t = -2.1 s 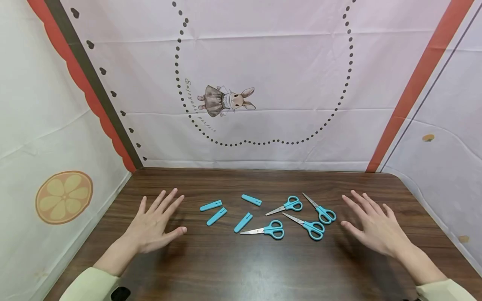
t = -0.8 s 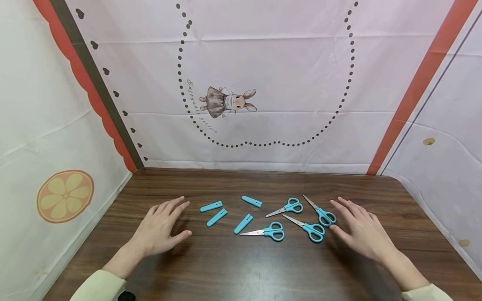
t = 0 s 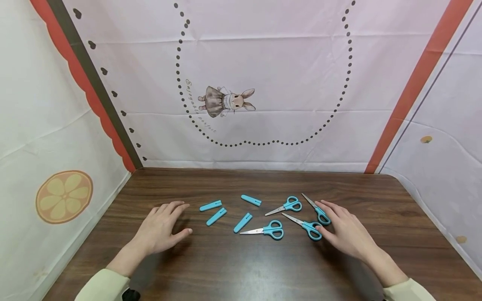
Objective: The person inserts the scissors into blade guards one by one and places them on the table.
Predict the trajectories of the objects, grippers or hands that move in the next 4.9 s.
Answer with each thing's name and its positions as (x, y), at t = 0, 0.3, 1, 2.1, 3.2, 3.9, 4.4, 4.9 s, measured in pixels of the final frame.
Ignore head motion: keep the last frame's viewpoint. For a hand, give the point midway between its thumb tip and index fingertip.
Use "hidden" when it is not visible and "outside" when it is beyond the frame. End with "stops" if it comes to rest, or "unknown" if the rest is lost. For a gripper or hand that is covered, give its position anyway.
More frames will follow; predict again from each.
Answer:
left hand: (186, 219) (187, 218) (194, 219) (203, 219) (208, 218) (211, 221) stops
right hand: (314, 216) (309, 216) (294, 217) (278, 221) (273, 225) (271, 227) (269, 229) (268, 229)

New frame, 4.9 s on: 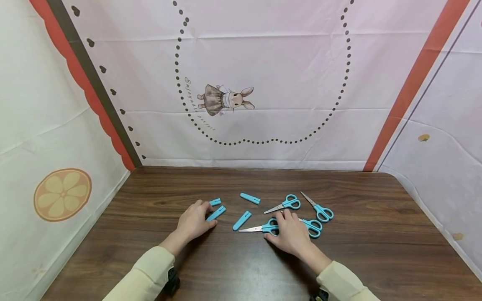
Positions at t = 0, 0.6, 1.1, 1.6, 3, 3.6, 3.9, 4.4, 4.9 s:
blue-handled scissors: (265, 228) (265, 227) (265, 227) (265, 228) (267, 227) (268, 227) (269, 225) (270, 221) (271, 217)
right hand: (267, 227) (267, 227) (268, 228) (268, 227) (271, 225) (272, 225) (273, 224) (275, 220) (276, 215)

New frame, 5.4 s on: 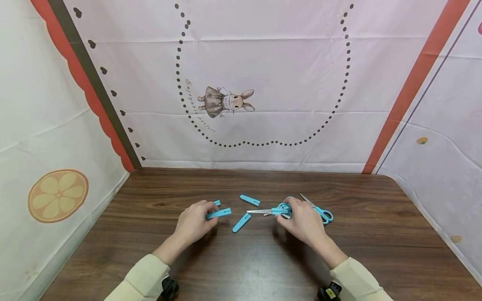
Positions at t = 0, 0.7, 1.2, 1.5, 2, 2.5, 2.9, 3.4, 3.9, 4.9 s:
blue blade guard: (219, 213) (226, 213) (229, 213) (230, 212) (234, 212) (236, 213) (240, 213) (242, 213) (244, 212) (246, 212)
left hand: (213, 217) (221, 217) (223, 215) (225, 215) (228, 214) (232, 215) (236, 215) (238, 215) (240, 215) (242, 215)

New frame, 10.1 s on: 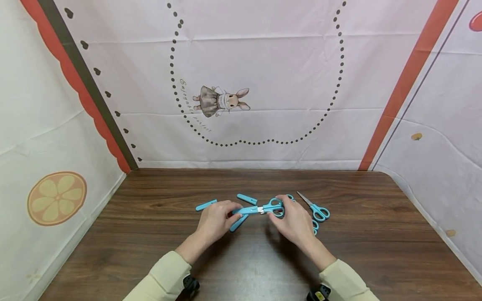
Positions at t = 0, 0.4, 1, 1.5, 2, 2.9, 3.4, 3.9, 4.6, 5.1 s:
blue-handled scissors: (266, 208) (265, 208) (265, 209) (265, 209) (263, 209) (261, 210) (261, 210) (261, 210) (260, 214) (260, 218)
blue blade guard: (246, 211) (246, 211) (247, 211) (247, 211) (248, 212) (248, 212) (249, 212) (249, 213) (248, 216) (247, 221)
right hand: (270, 206) (269, 206) (269, 206) (269, 206) (268, 207) (265, 207) (265, 207) (264, 207) (263, 213) (263, 216)

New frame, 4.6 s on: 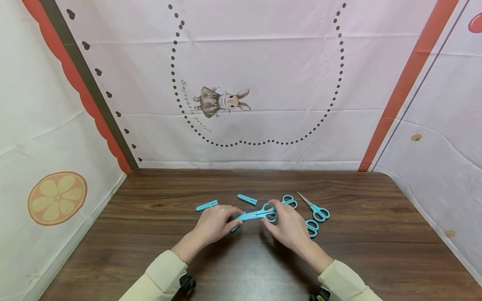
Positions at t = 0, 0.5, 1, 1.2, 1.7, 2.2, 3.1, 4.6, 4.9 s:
blue-handled scissors: (260, 214) (260, 218) (261, 222) (261, 223) (264, 223) (265, 224) stops
blue blade guard: (248, 217) (247, 221) (247, 224) (248, 224) (250, 225) (252, 225) (254, 227) stops
left hand: (240, 220) (239, 223) (240, 227) (241, 227) (242, 228) (243, 227) (243, 230) stops
right hand: (263, 213) (263, 216) (265, 220) (265, 221) (268, 222) (271, 222) stops

